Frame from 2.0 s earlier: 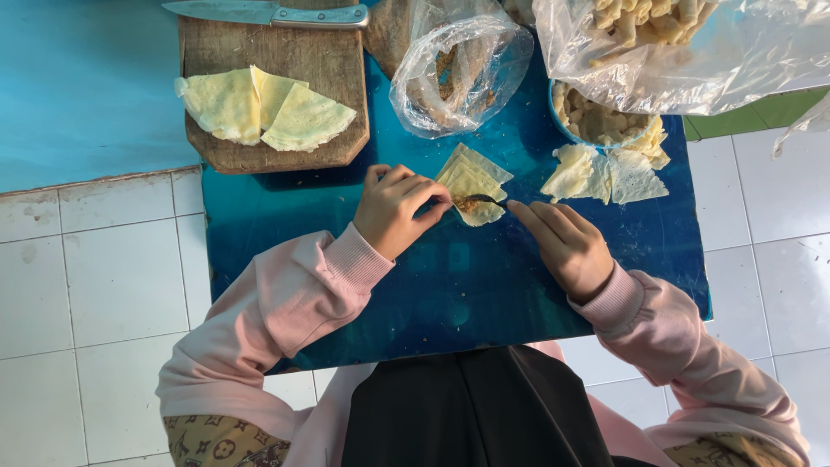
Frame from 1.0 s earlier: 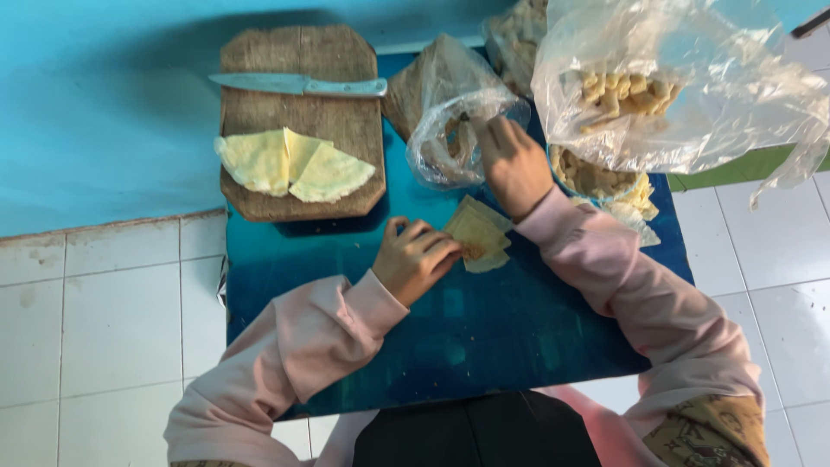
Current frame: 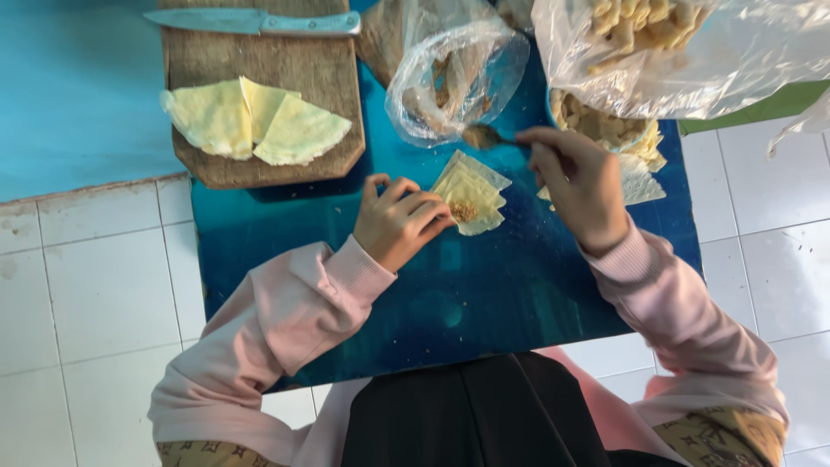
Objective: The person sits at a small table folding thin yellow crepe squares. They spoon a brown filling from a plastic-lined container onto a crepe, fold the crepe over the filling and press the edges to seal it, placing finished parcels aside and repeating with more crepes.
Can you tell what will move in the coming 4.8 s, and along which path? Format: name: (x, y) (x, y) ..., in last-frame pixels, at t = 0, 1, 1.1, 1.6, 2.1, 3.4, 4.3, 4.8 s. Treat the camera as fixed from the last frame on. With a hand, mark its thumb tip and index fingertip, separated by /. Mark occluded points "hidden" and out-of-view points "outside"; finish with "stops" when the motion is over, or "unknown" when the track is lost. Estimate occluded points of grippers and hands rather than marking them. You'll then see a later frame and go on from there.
small dark spoon: (495, 139) (481, 205) (491, 183) (446, 86) stops
left hand: (452, 221)/(439, 215) (456, 220)/(452, 202) (455, 220)/(451, 202) (453, 221)/(454, 209) (458, 213)/(465, 193) (449, 223)/(459, 211) stops
right hand: (538, 152)/(522, 138) (539, 234)/(512, 207) (551, 211)/(522, 186) (474, 109)/(469, 82) (509, 229)/(500, 213) (509, 218)/(493, 207) (492, 225)/(472, 205) (496, 221)/(474, 201)

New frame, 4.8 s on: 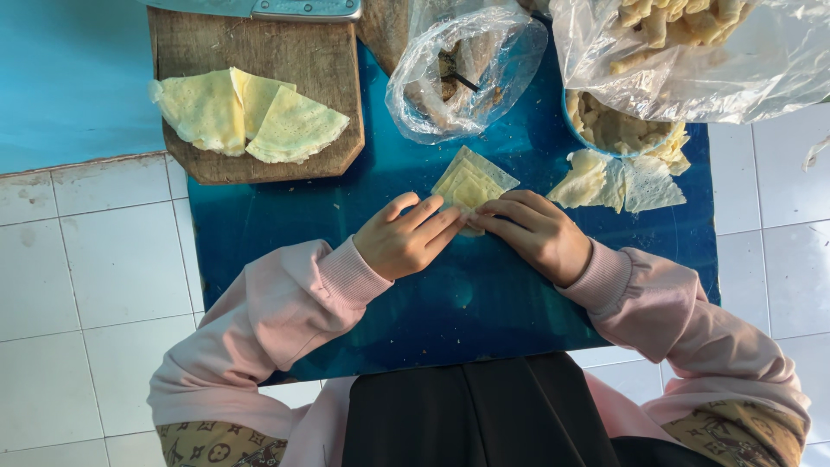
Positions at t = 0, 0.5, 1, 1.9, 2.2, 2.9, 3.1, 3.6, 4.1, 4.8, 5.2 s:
left hand: (448, 230)/(459, 216) (450, 236)/(460, 216) (462, 240)/(462, 217) (451, 225)/(461, 219) (452, 227)/(462, 220) (456, 225)/(464, 214) (455, 223)/(461, 214) (463, 227)/(461, 217) (462, 225)/(461, 218) (462, 223)/(461, 216) (453, 222)/(460, 216)
right hand: (499, 232)/(475, 212) (493, 245)/(474, 229) (492, 230)/(489, 216) (501, 230)/(489, 215) (497, 232)/(487, 217) (484, 241)/(481, 221) (484, 232)/(482, 218) (489, 236)/(486, 224) (479, 245)/(484, 217) (481, 233)/(481, 219) (489, 229)/(478, 218)

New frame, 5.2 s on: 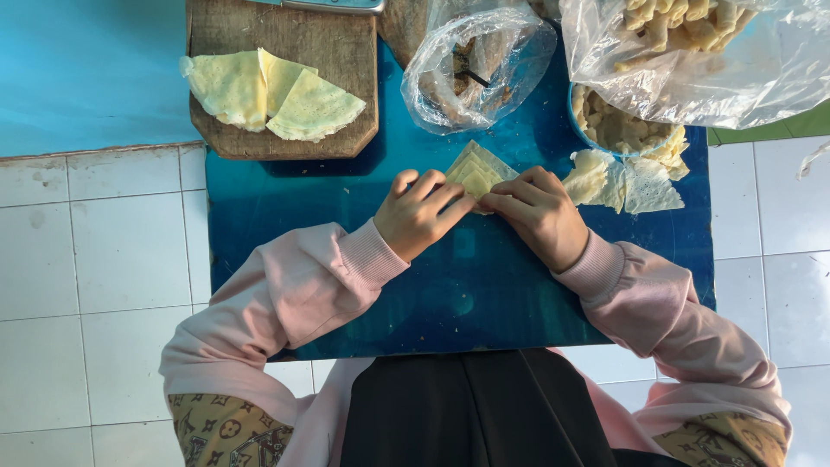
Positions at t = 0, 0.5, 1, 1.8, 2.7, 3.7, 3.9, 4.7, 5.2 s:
right hand: (492, 212)/(483, 200) (493, 205)/(493, 197) (493, 205)/(495, 195) (506, 201)/(507, 190) (586, 158)/(602, 139) (497, 201)/(485, 157) (485, 212)/(466, 175) (488, 215)/(486, 198) (487, 210)/(485, 197)

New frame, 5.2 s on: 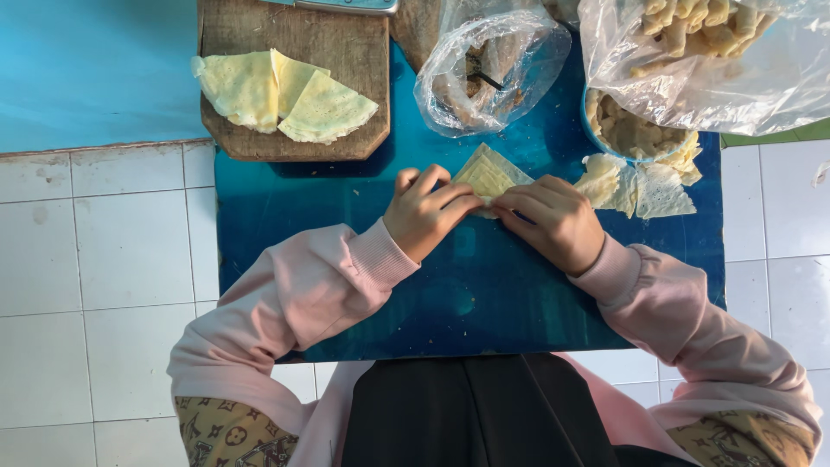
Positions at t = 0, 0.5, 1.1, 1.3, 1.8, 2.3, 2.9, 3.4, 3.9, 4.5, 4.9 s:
thin yellow crepe piece: (486, 191) (486, 183) (488, 174) (486, 171) (490, 168) (490, 163) (494, 161) (493, 152) (500, 140) hidden hidden
left hand: (472, 209)/(479, 200) (477, 197)/(471, 191) (481, 199)/(477, 184) (478, 189)/(470, 187) (486, 186)/(479, 175) (477, 175)/(483, 167) (478, 172)/(486, 166) (479, 179)/(486, 162) (466, 210)/(466, 195) (462, 210)/(479, 199) (474, 205)/(480, 195)
right hand: (500, 215)/(499, 202) (501, 195)/(498, 187) (494, 192)/(491, 183) (497, 190)/(495, 174) (499, 192)/(497, 176) (499, 177)/(499, 166) (506, 184)/(499, 164) (510, 171)/(503, 148) (507, 156)/(510, 132) (686, 145)/(713, 116) (739, 19)/outside

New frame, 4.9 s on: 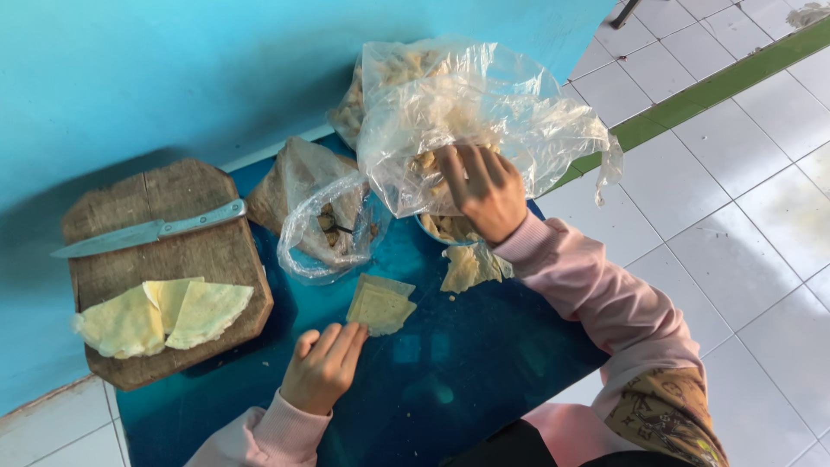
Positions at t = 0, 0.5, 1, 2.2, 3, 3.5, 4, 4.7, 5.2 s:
small dark spoon: (337, 228) (337, 228) (337, 228) (332, 229) (339, 231) (330, 232) (358, 250) (384, 310) (383, 310)
left hand: (357, 337)/(358, 327) (351, 335)/(358, 322) (341, 340)/(343, 333) (339, 344)/(346, 335) (347, 349)/(349, 344) (349, 348)/(352, 345) (354, 347)/(347, 345) (359, 338)/(347, 338) (357, 336)/(346, 337)
right hand: (450, 159)/(449, 142) (420, 166)/(430, 152) (339, 264)/(329, 245) (329, 235)/(323, 227) (335, 240)/(330, 233) (319, 241)/(313, 232) (374, 265)/(365, 257) (402, 320)/(391, 314) (404, 321)/(390, 315)

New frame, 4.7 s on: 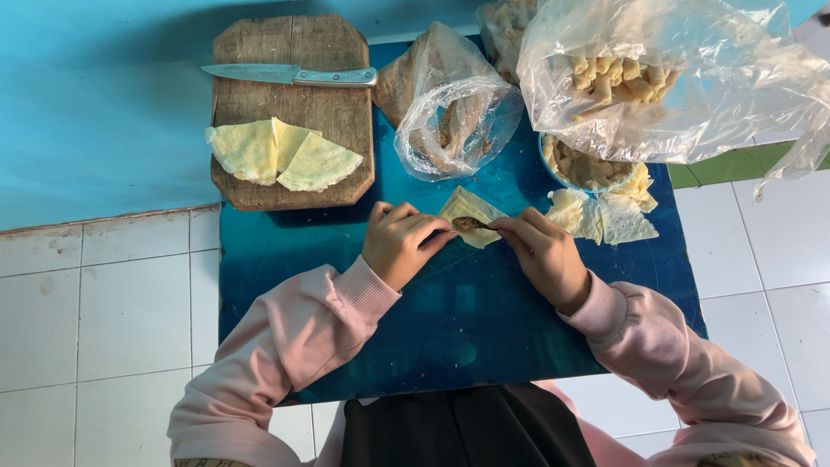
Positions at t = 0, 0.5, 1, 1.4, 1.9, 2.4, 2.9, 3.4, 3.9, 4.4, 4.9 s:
small dark spoon: (476, 224) (475, 223) (474, 224) (485, 180) (449, 129) stops
left hand: (455, 235)/(444, 230) (453, 232)/(444, 229) (452, 232)/(444, 229) (451, 234)/(445, 228) (453, 235)/(453, 214) (456, 232)/(459, 212) (460, 237)/(464, 217) (453, 237)/(454, 225) stops
right hand: (502, 233)/(495, 223) (504, 236)/(493, 224) (501, 235)/(493, 223) (510, 195)/(507, 186) (467, 162)/(469, 140) (503, 232)/(502, 220) (485, 224)/(480, 208) (484, 234)/(471, 220) (490, 234)/(469, 222) (483, 229)/(479, 218) (480, 225)/(479, 212)

